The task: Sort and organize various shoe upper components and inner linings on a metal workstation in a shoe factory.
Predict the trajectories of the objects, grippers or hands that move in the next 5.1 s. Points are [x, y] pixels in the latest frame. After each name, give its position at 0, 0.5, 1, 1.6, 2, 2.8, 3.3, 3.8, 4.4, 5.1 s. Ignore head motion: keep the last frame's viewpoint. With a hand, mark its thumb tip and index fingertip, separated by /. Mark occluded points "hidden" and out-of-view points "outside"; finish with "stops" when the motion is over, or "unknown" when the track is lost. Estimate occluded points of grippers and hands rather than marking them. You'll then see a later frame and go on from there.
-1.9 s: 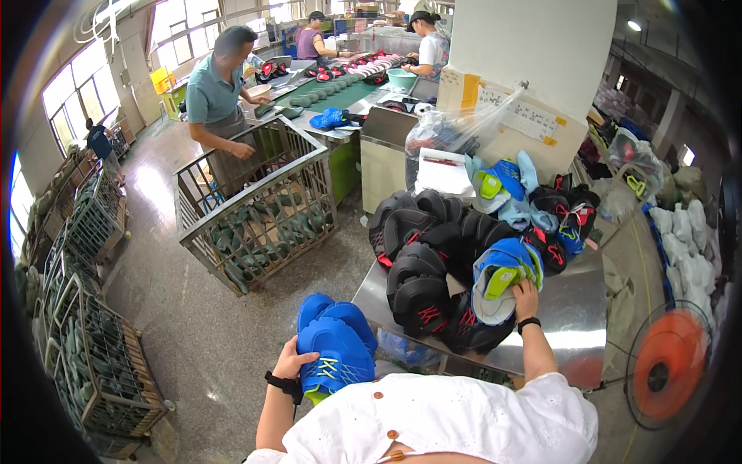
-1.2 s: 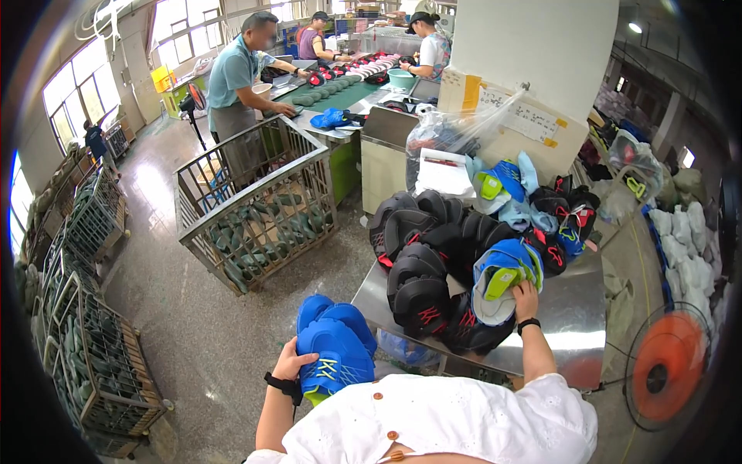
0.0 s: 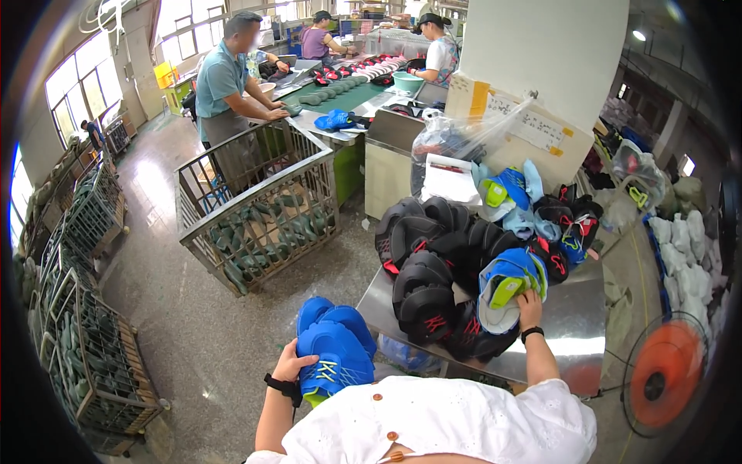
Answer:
stack of blue shoe uppers: [335, 348] [334, 339] [334, 330] [335, 331] [297, 322] [269, 279] [260, 234] [240, 232] [275, 185] [316, 194]
stack of blue shoe uppers: [510, 287] [511, 286] [513, 287] [513, 287] [525, 216] [390, 204] [415, 254] [457, 292] [372, 195] [361, 200]
left hand: [319, 358]/[315, 338] [318, 347]/[316, 327] [318, 336]/[317, 318] [319, 336]/[317, 320] [282, 330]/[280, 315] [255, 288]/[255, 277] [250, 237]/[255, 229] [230, 234]/[236, 225] [261, 189]/[264, 183] [307, 199]/[311, 193]
right hand: [519, 301]/[519, 299] [519, 303]/[518, 300] [521, 303]/[520, 301] [522, 301]/[522, 300] [511, 236]/[526, 228] [394, 212]/[399, 204] [424, 257]/[431, 253] [464, 300]/[471, 289] [373, 209]/[388, 200] [353, 216]/[360, 207]

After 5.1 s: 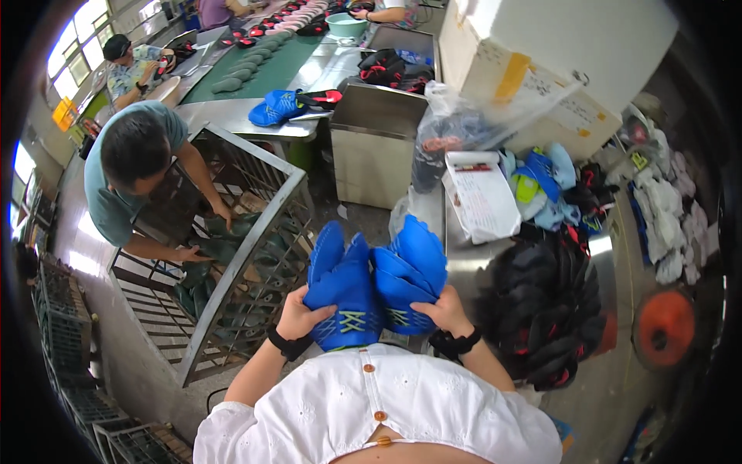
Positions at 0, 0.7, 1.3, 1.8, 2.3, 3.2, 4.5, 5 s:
stack of blue shoe uppers: [342, 292] [313, 173] [230, 119] hidden hidden hidden hidden hidden
stack of blue shoe uppers: [408, 276] [363, 136] [337, 95] hidden hidden hidden hidden hidden
stack of black and red shoe uppers: [415, 79] [415, 79] [415, 79] [415, 79] [419, 93] [404, 80] [350, 35] [341, 31]
left hand: [336, 308]/[334, 292] [303, 202]/[306, 171] [230, 125]/[227, 124] unknown
right hand: [411, 307]/[411, 286] [361, 165]/[362, 148] [352, 116]/[347, 98] [323, 130]/[319, 124] [413, 93]/[425, 93] [405, 87]/[417, 71] [338, 68]/[325, 70] [324, 73]/[315, 78]

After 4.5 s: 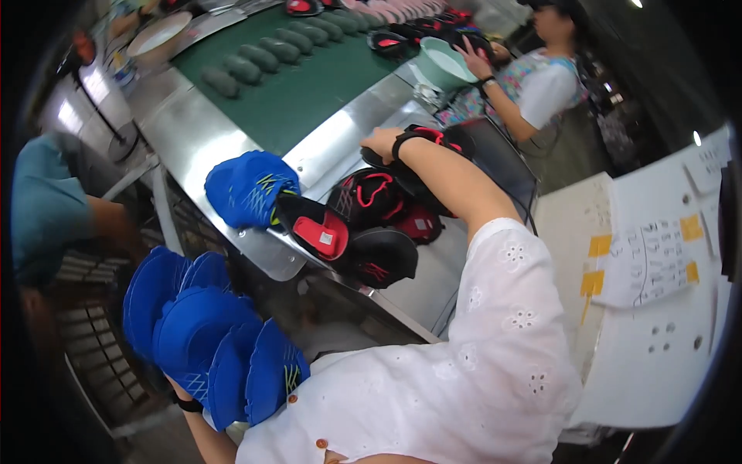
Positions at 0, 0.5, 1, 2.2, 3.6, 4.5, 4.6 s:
stack of blue shoe uppers: hidden hidden hidden [152, 340] [153, 310] [147, 321] [146, 324]
stack of blue shoe uppers: hidden hidden hidden [229, 382] [228, 366] [220, 373] [220, 375]
black shoe upper with red tongue: [315, 229] [315, 229] [311, 231] [293, 152] stops
black and red shoe upper: [385, 253] [385, 253] [385, 253] [385, 253] [398, 240] [379, 221] [381, 224]
right hand: [383, 163]/[364, 148] [357, 161]/[341, 159] [350, 248]/[344, 243] [386, 140]/[396, 106] [417, 235]/[426, 203] [406, 213]/[424, 192] [407, 208]/[432, 182]

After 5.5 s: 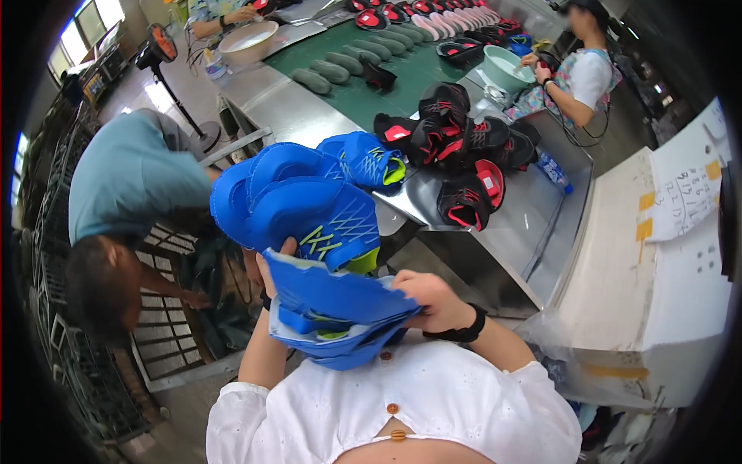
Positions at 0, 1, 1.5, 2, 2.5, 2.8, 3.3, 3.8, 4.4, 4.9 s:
stack of blue shoe uppers: [301, 209] [318, 262] [320, 262] [341, 258] [374, 271] [356, 266] [343, 274] [369, 274] [350, 275] [440, 232]
stack of blue shoe uppers: [339, 313] [527, 248] stops
left hand: [282, 242]/[276, 232] [306, 286]/[297, 270] [308, 283]/[301, 269] [337, 284]/[332, 268] [362, 306]/[360, 278] [356, 321]/[348, 271] [339, 323]/[328, 265] [346, 312]/[355, 270] [320, 288]/[327, 266] [321, 294]/[306, 277]
right hand: [394, 327]/[393, 312] [548, 238]/[555, 233] [541, 213]/[548, 208] [514, 250]/[521, 231] [426, 288]/[387, 211] [392, 263]/[385, 213] [391, 300]/[384, 239] [406, 253]/[395, 227] [407, 275]/[399, 257] [511, 253]/[511, 220]

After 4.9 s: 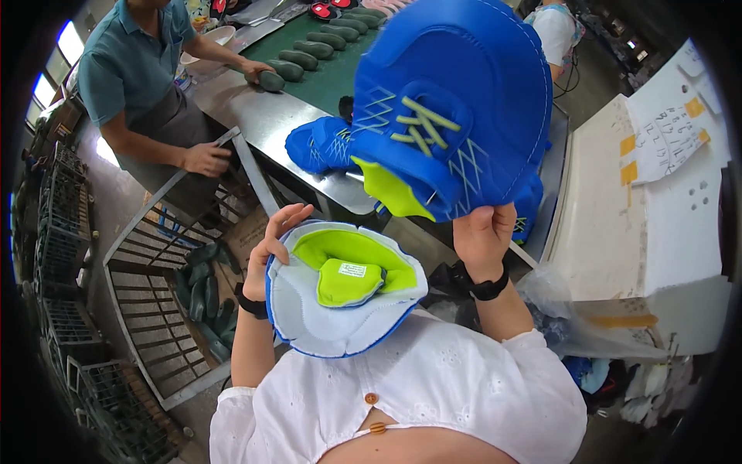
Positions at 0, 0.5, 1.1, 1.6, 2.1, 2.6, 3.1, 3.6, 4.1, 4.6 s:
stack of blue shoe uppers: [406, 197] [348, 246] [368, 237] [358, 232] [362, 251] [362, 250] [356, 238] [371, 225] [367, 242] [348, 255]
left hand: [300, 279]/[283, 265] [319, 253]/[321, 234] [316, 288]/[323, 252] [350, 299]/[323, 237] [348, 320]/[331, 260] [313, 298]/[320, 259] [357, 286]/[323, 244] [344, 279]/[316, 238] [339, 289]/[322, 233] [327, 285]/[295, 224]
right hand: [483, 208]/[479, 174] [396, 276]/[376, 238] [417, 217]/[407, 214] [375, 256]/[377, 240] [382, 272]/[379, 264] [385, 273]/[378, 260] [377, 284]/[369, 243] [389, 259]/[387, 228] [411, 281]/[383, 230] [398, 273]/[366, 228]

